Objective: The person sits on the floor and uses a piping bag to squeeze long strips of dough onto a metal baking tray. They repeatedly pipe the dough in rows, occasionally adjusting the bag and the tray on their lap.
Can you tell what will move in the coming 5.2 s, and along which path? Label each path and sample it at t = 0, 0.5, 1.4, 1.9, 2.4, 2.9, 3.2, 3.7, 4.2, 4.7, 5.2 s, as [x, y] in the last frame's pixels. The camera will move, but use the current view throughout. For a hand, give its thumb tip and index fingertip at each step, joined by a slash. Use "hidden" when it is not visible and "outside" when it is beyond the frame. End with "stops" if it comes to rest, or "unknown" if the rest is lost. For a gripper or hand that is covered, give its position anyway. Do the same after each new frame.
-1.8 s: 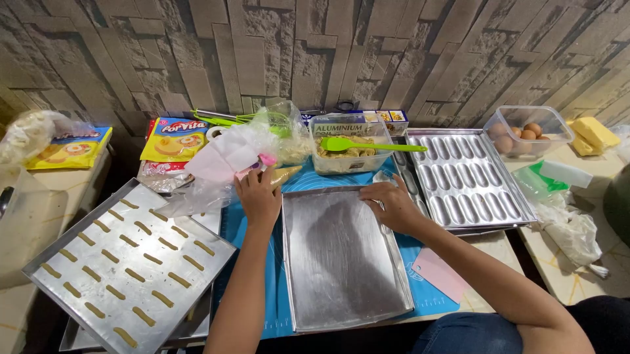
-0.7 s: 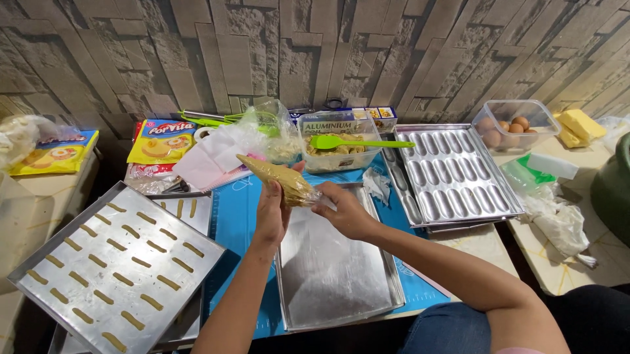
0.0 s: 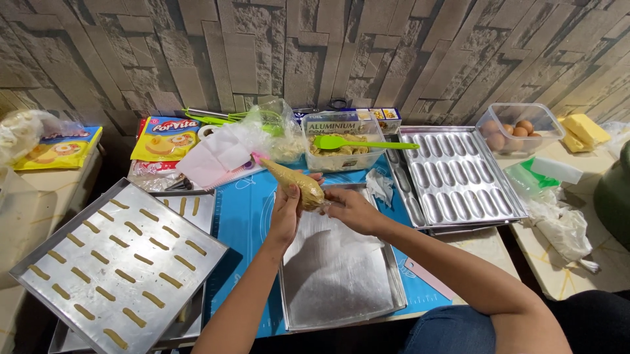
piping bag filled with dough: [297, 185] [306, 189] [310, 195] [311, 195] [312, 195] [321, 202] [311, 215] [304, 214] [302, 221] [303, 214] [307, 201]
left hand: [291, 185]/[300, 170] [300, 188]/[308, 175] [301, 188]/[309, 179] [304, 188]/[312, 179] [302, 188]/[312, 180] [308, 189]/[323, 181] [307, 192]/[321, 195] [297, 186]/[304, 194] [293, 195]/[306, 193] [291, 186]/[297, 194] [315, 198]/[315, 188]
right hand: [323, 207]/[317, 203] [327, 209]/[322, 214] [331, 218]/[336, 228] [333, 217]/[333, 227] [330, 217]/[334, 231] [338, 223]/[334, 227] [333, 235]/[328, 241] [318, 230]/[331, 234] [315, 241]/[323, 253] [331, 228]/[336, 232] [326, 216]/[329, 233]

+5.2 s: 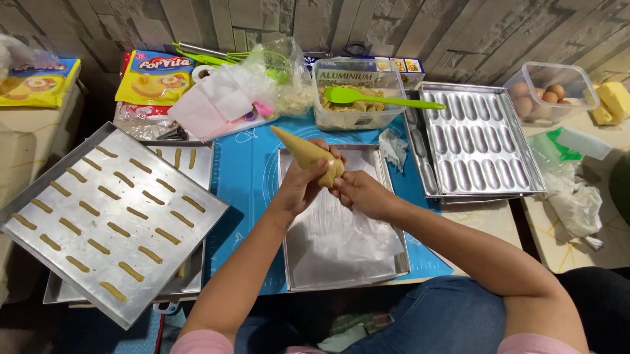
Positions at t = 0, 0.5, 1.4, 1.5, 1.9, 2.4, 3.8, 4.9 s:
piping bag filled with dough: [315, 159] [318, 161] [323, 164] [321, 162] [325, 170] [344, 178] [304, 192] [300, 192]
flat rectangular metal baking tray: [342, 216] [342, 216] [342, 216] [342, 216] [340, 214] [347, 217] [352, 224] [353, 222]
left hand: [326, 158]/[326, 146] [316, 141]/[324, 146] [332, 157]/[322, 142] [324, 150]/[317, 138] [306, 146]/[313, 158] [287, 150]/[288, 151] [286, 137]/[281, 154] [287, 136]/[284, 153]
right hand: [334, 177]/[336, 195] [335, 174]/[339, 194] [342, 194]/[337, 177] [333, 197]/[325, 164] [310, 167]/[317, 164] [332, 201]/[349, 180] [292, 198]/[309, 198] [295, 191]/[307, 194]

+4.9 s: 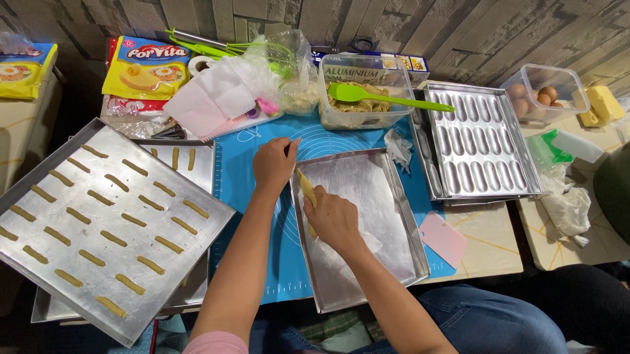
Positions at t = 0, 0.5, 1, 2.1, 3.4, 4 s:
piping bag filled with dough: [310, 200] [310, 199] [310, 202] [310, 208] [338, 214] [336, 197]
right hand: [305, 199]/[317, 201] [305, 199]/[316, 201] [307, 201]/[315, 202] [308, 209]/[317, 214] [324, 219]/[334, 213] [318, 207]/[348, 184]

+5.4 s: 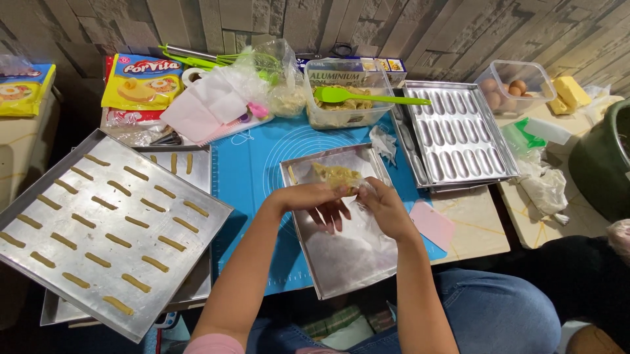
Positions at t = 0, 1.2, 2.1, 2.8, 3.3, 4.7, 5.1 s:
piping bag filled with dough: [339, 177] [355, 190] [324, 191] [321, 193] [319, 192] [318, 197] [318, 198]
left hand: [352, 187]/[349, 220] [358, 208]/[355, 227] [322, 229]/[327, 233] [320, 231]/[326, 236] [318, 233]/[323, 236] [319, 233]/[320, 240] [319, 234]/[320, 241]
right hand: [359, 190]/[351, 191] [380, 187]/[337, 190] [312, 199]/[319, 191] [310, 190]/[319, 186] [309, 186]/[315, 190] stops

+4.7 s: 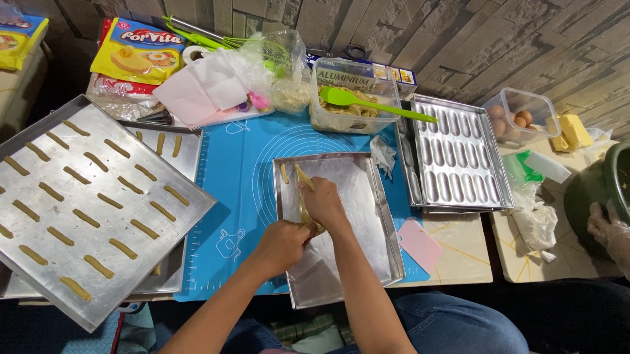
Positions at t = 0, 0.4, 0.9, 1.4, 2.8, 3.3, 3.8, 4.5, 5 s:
piping bag filled with dough: [307, 201] [306, 201] [307, 203] [308, 206] [317, 214] [344, 197] [330, 197] [322, 194] [321, 194]
left hand: [302, 238]/[302, 246] [302, 239]/[302, 247] [301, 239]/[301, 248] [304, 240]/[303, 249] [316, 247]/[309, 254] [342, 231]/[337, 237] [328, 235]/[326, 238] [323, 231]/[320, 234] [325, 230]/[322, 233]
right hand: [302, 186]/[305, 193] [302, 188]/[306, 196] [305, 189]/[305, 198] [306, 191]/[307, 199] [314, 199]/[312, 203] [337, 185]/[337, 178] [323, 185]/[326, 187] [318, 179]/[324, 184] [317, 180]/[324, 184]

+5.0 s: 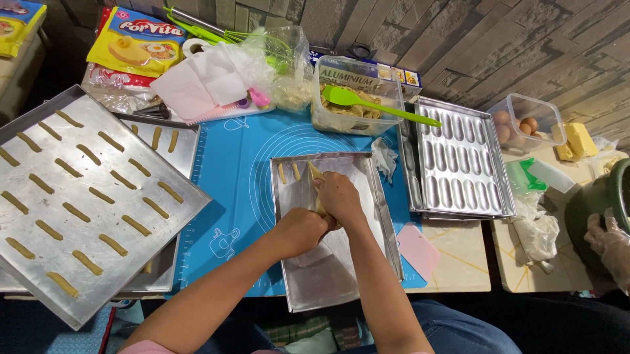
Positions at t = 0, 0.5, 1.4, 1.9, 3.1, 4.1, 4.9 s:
piping bag filled with dough: [320, 196] [321, 198] [323, 202] [324, 204] [337, 203] stops
right hand: [316, 182]/[323, 185] [318, 183]/[323, 190] [324, 192]/[325, 199] [324, 194]/[325, 201] [333, 181]/[333, 188] [332, 183]/[331, 184] [334, 186]/[333, 187]

